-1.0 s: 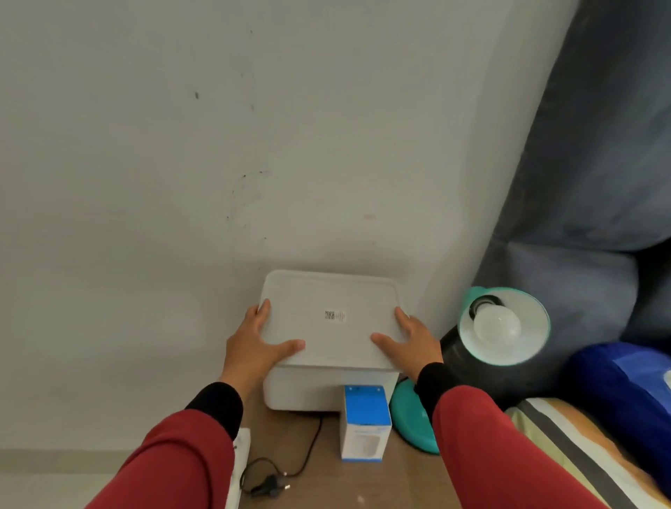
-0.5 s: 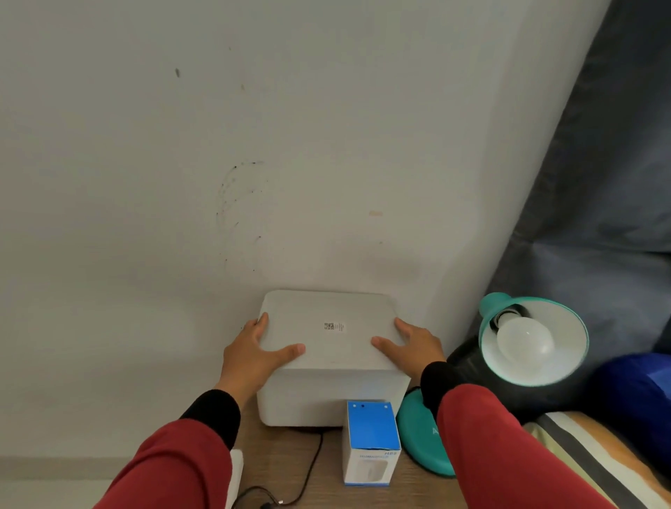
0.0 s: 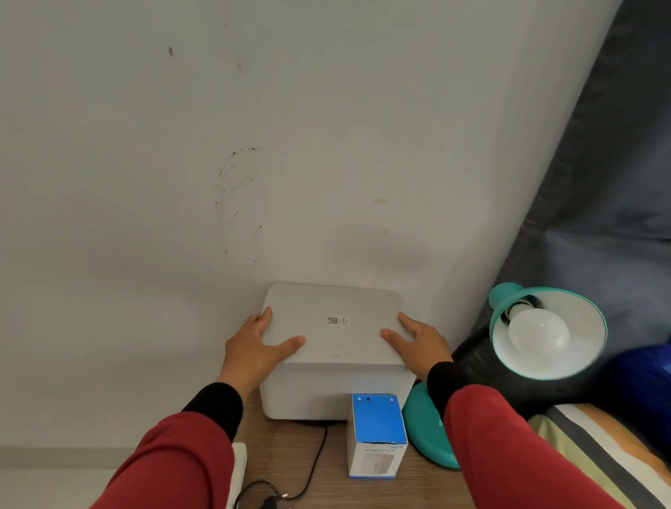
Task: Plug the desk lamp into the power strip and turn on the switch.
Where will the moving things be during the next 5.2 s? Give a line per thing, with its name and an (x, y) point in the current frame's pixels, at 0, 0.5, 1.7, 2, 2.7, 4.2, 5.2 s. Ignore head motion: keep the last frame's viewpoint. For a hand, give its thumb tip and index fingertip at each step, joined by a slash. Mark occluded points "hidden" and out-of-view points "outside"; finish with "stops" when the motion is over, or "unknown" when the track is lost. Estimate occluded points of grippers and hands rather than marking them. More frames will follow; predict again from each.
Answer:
black plug with cord: (270, 503) (270, 503) (268, 507) (267, 508) (232, 506) outside outside
left hand: (305, 334)/(269, 303) (284, 343)/(261, 346) outside outside outside outside outside/(189, 495)
right hand: (381, 328)/(399, 312) (400, 352)/(411, 349) outside/(241, 499) outside (225, 500)/(226, 482) outside outside/(315, 493)

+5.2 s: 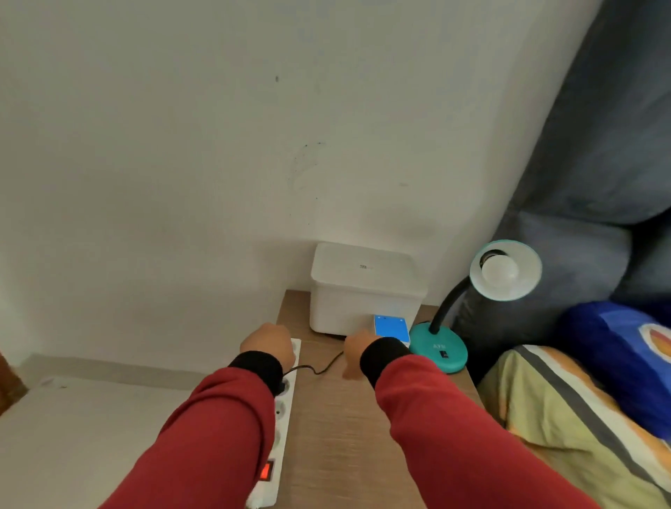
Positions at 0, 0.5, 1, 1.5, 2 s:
small blue and white carton: (391, 333) (383, 324) (375, 337) stops
left hand: (288, 347)/(280, 342) (411, 331)/(403, 328) (415, 334)/(410, 336) (424, 353)/(420, 348) (424, 359)/(417, 352)
right hand: (348, 358)/(352, 351) (451, 355)/(451, 338) (459, 358)/(447, 344) (453, 359)/(442, 349) (448, 372)/(444, 355)

